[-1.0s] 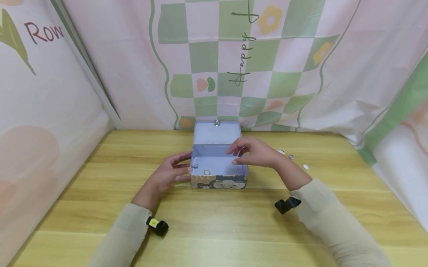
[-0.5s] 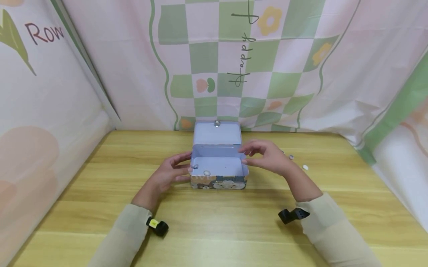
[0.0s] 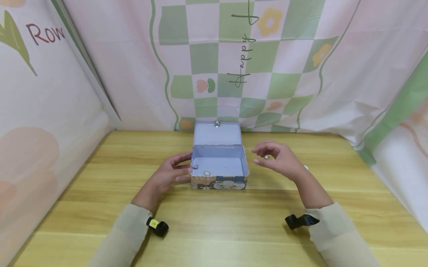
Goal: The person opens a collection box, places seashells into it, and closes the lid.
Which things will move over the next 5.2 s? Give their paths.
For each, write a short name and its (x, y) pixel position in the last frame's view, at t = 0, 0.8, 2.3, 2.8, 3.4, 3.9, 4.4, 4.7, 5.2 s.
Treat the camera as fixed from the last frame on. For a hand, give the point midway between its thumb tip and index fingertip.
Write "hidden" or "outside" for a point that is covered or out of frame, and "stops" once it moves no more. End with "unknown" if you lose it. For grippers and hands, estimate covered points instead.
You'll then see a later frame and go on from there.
white seashell: (306, 167) (306, 167) (306, 167) (306, 167) (306, 166) (308, 164) (303, 161) (297, 158) (285, 154)
right hand: (263, 157) (287, 156) (313, 165) (312, 168) (313, 166) (317, 161) (312, 159) (306, 156) (295, 153)

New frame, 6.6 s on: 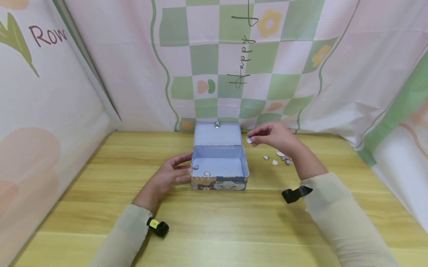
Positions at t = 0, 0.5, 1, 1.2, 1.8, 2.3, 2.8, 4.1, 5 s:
white seashell: (249, 140) (233, 138) (220, 142) (217, 144) (210, 150) (203, 171) stops
right hand: (258, 138) (242, 136) (229, 140) (226, 142) (219, 146) (223, 144) (233, 147) (259, 150) (288, 150)

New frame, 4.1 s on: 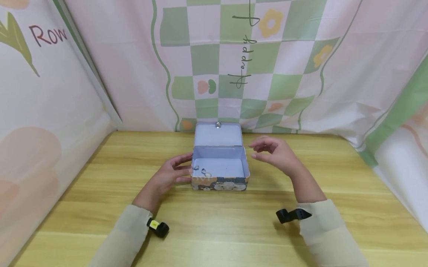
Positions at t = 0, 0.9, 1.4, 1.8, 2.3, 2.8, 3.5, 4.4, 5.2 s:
small purple-grey seashell: (292, 159) (292, 159) (292, 159) (292, 159) (292, 159) (292, 159) (291, 160) (281, 155) (264, 152)
right hand: (260, 150) (289, 151) (297, 154) (301, 156) (301, 158) (300, 158) (301, 160) (290, 154) (272, 152)

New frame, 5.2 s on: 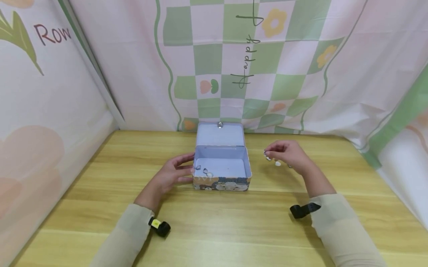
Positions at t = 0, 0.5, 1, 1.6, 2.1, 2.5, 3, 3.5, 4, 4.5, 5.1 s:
small purple-grey seashell: (267, 153) (256, 147) (242, 144) (223, 145) (214, 148) (210, 152) (212, 165) stops
right hand: (274, 152) (264, 147) (250, 144) (232, 145) (223, 146) (219, 150) (222, 149) (230, 153) (238, 155) (246, 157) (264, 154)

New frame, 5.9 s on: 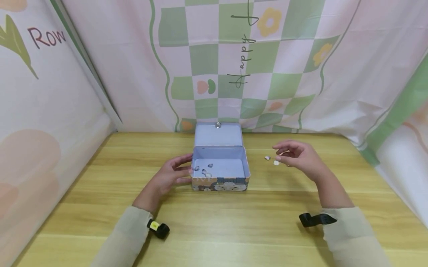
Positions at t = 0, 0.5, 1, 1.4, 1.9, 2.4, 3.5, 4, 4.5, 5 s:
mottled grey seashell: (289, 165) (289, 165) (289, 165) (289, 165) (289, 164) (289, 166) (277, 161) (268, 160) (259, 155) (251, 149)
right hand: (284, 153) (296, 157) (301, 161) (300, 163) (296, 165) (295, 166) (286, 161) (275, 160) (266, 155) (258, 150)

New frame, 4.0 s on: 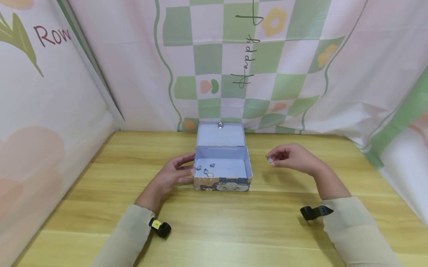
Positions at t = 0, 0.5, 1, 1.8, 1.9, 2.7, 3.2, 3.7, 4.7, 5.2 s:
mottled grey seashell: (271, 161) (263, 155) (255, 149) (234, 144) (231, 145) (218, 146) (212, 150) (228, 165) stops
right hand: (278, 161) (269, 155) (261, 150) (241, 146) (240, 147) (227, 149) (220, 151) (224, 150) (238, 151) (249, 150)

